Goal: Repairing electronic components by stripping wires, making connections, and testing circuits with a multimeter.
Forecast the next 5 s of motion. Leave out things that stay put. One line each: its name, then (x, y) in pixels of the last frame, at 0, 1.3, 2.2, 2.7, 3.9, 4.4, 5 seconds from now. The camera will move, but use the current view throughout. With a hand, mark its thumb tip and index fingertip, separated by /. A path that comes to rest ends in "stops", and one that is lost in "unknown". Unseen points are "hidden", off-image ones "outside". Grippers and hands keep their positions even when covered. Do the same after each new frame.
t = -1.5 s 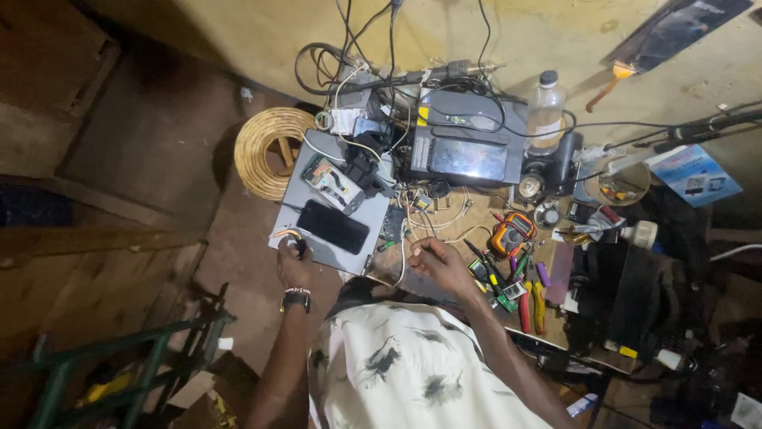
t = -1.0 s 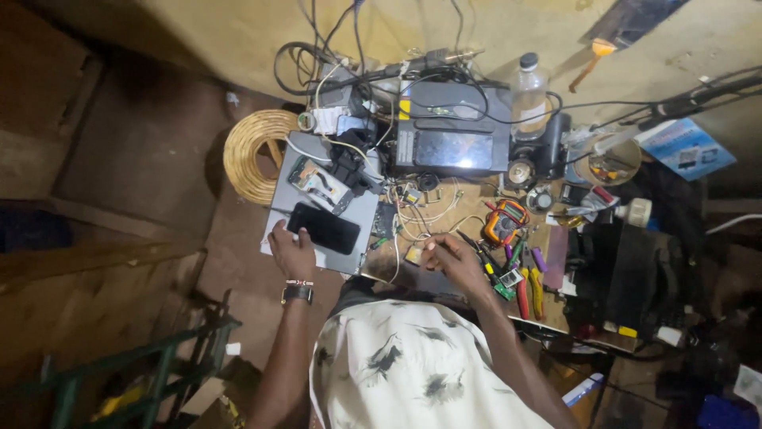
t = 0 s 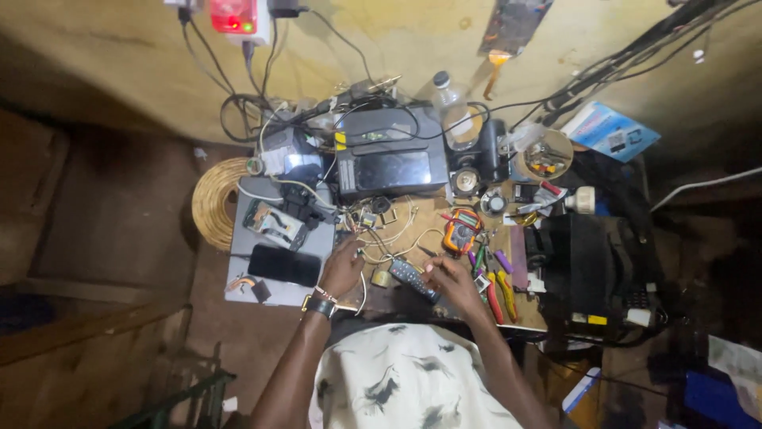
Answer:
left hand: (361, 257)/(365, 245) (361, 235)/(363, 215) (361, 244)/(358, 224) (430, 301)/(433, 290) (333, 280)/(330, 277) (323, 276)/(320, 277) (332, 256)/(329, 256)
right hand: (428, 266)/(425, 266) (487, 285)/(481, 282) (478, 283)/(471, 280) (430, 292)/(424, 280) (375, 283)/(373, 277) (364, 246)/(364, 244) (369, 236)/(373, 231)

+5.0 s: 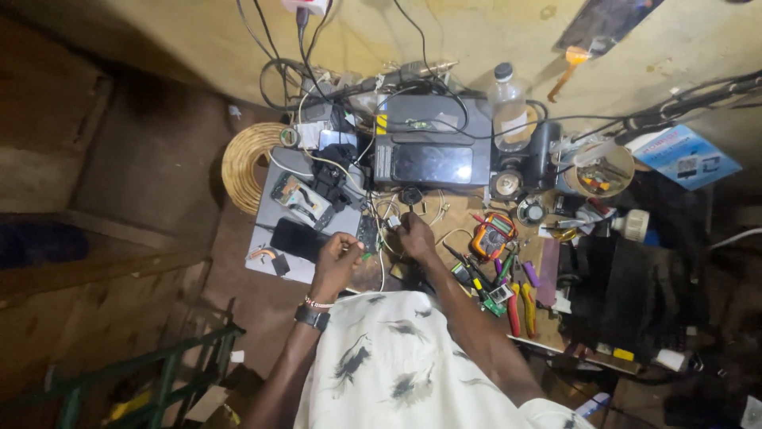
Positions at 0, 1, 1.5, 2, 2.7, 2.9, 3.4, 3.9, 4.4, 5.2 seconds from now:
small round metal tin: (411, 195) (411, 195) (411, 195) (411, 195) (411, 195) (411, 195) (411, 195) (410, 200) (419, 216) (450, 227)
small silver motor: (394, 222) (449, 238) hidden hidden hidden hidden (466, 201) stops
left hand: (360, 246)/(357, 245) (371, 236)/(367, 237) (388, 237)/(387, 235) (377, 222)/(378, 221) (343, 234)/(343, 234) (348, 234)/(346, 235) (340, 240)/(340, 241) (349, 239)/(348, 241) (348, 243)/(349, 245) (361, 243)/(360, 244)
right hand: (398, 227)/(402, 222) (440, 241)/(449, 240) (423, 249)/(433, 247) (448, 238)/(458, 236) (458, 214)/(468, 201) (443, 219)/(455, 203) (415, 206)/(420, 198) (408, 209)/(419, 200) (426, 218)/(427, 208) (455, 231)/(463, 218)

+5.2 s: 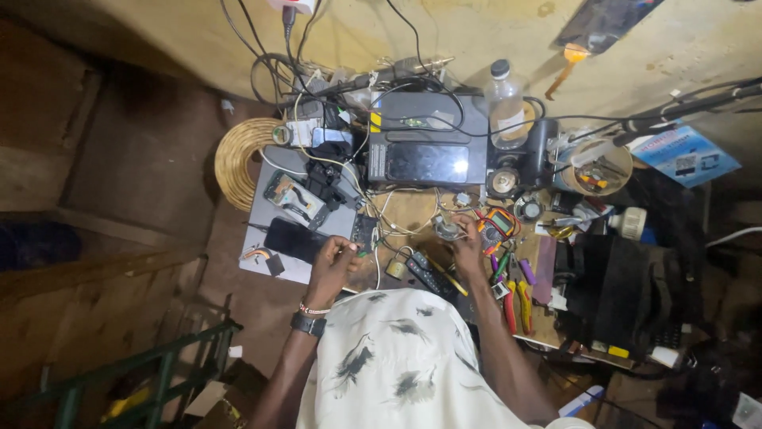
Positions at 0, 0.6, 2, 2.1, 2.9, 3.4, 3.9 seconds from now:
small round metal tin: (445, 226) (429, 221) (416, 196) stops
left hand: (354, 246)/(354, 247) (354, 246)/(353, 246) (356, 250)/(356, 250) (357, 251)/(356, 250) (361, 251)/(362, 251) (361, 256)/(360, 255) (357, 261)/(356, 260)
right hand: (450, 231)/(458, 218) (432, 232)/(434, 216) (418, 245)/(419, 237) (421, 247)/(420, 237) (477, 258)/(474, 246) (452, 246)/(449, 236) (451, 267)/(448, 258)

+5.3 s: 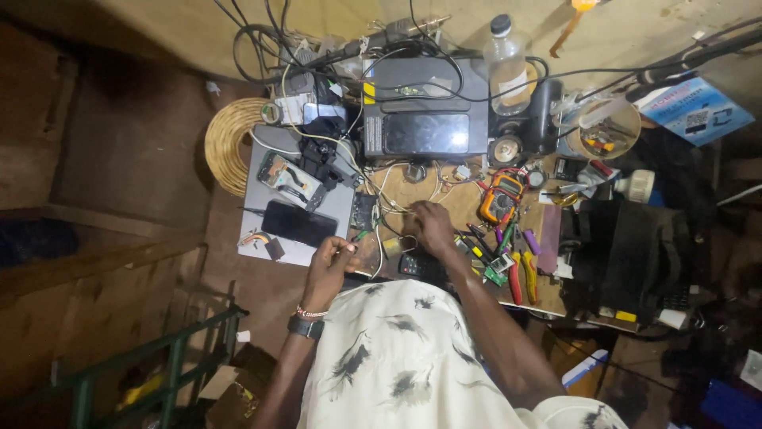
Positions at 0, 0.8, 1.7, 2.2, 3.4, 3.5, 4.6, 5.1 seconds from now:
dark rectangular circuit board: (363, 211) (363, 211) (364, 208) (458, 195) (454, 200) stops
thin yellow-handled tool: (444, 251) (444, 251) (444, 251) (444, 251) (444, 251) (444, 251) (444, 251) (452, 273)
left hand: (350, 247)/(350, 247) (347, 229)/(346, 228) (339, 235)/(338, 236) (346, 238)/(345, 238) (311, 243)/(310, 245) (312, 243)/(312, 245) (311, 251)/(310, 253) (315, 254)/(315, 255)
right hand: (413, 222)/(411, 209) (415, 209)/(416, 202) (370, 220)/(363, 213) (460, 212)/(459, 205) (378, 245)/(380, 229) (380, 245)/(379, 233) (380, 246)/(382, 237) (416, 244)/(414, 239)

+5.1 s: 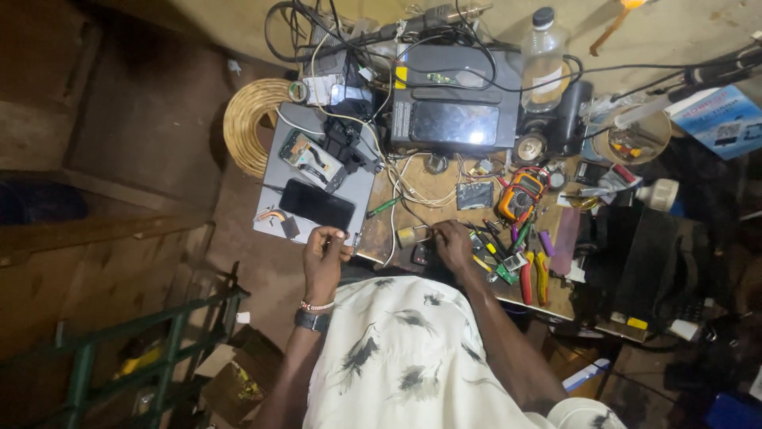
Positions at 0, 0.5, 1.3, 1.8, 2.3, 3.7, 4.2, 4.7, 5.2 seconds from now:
thin yellow-handled tool: (479, 261) (479, 263) (456, 236) (461, 235) (467, 235) (504, 262) stops
green circuit board with transformer: (511, 267) (511, 267) (511, 267) (511, 267) (511, 267) (511, 267) (516, 265) (519, 265) (531, 270)
left hand: (340, 233)/(339, 233) (351, 233)/(351, 231) (396, 230)/(397, 228) (426, 223)/(426, 221) (434, 225)/(436, 220) (456, 250)/(457, 244) (452, 250)/(453, 244) (454, 253)/(455, 246) (451, 257)/(453, 251)
right hand: (435, 235)/(433, 230) (438, 240)/(435, 235) (464, 252)/(465, 245) (458, 255)/(462, 245) (459, 253)/(463, 242) (504, 266)/(503, 253) (528, 262)/(524, 254) (523, 271)/(519, 267) (505, 280)/(505, 284)

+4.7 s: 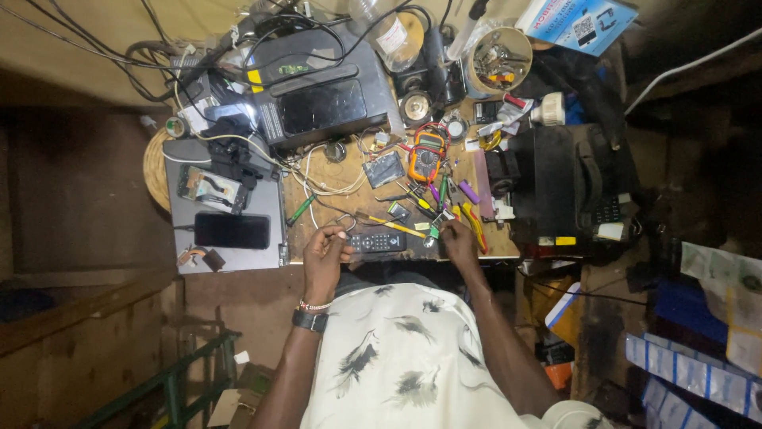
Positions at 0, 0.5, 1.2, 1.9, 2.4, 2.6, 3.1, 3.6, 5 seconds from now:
small yellow transformer part: (421, 225) (421, 225) (418, 228) (413, 231) (401, 261) (402, 264) (395, 270) (396, 270) (406, 268)
small black ferrite piece: hidden hidden hidden (358, 249) (382, 262) (384, 262) (386, 270) (388, 269) (381, 268)
left hand: (341, 234)/(342, 227) (342, 239)/(344, 232) (335, 245)/(337, 236) (356, 245)/(358, 238) (375, 265)/(382, 250) (375, 266)/(384, 252) (380, 271)/(388, 258) (392, 282)/(392, 257) (366, 265)/(395, 258)
right hand: (443, 227)/(440, 225) (425, 242)/(431, 245) (427, 234)/(427, 228) (420, 234)/(415, 223) (406, 257)/(406, 246) (406, 263)/(403, 253) (398, 270)/(397, 264) (401, 270)/(399, 261) (427, 274)/(420, 257)

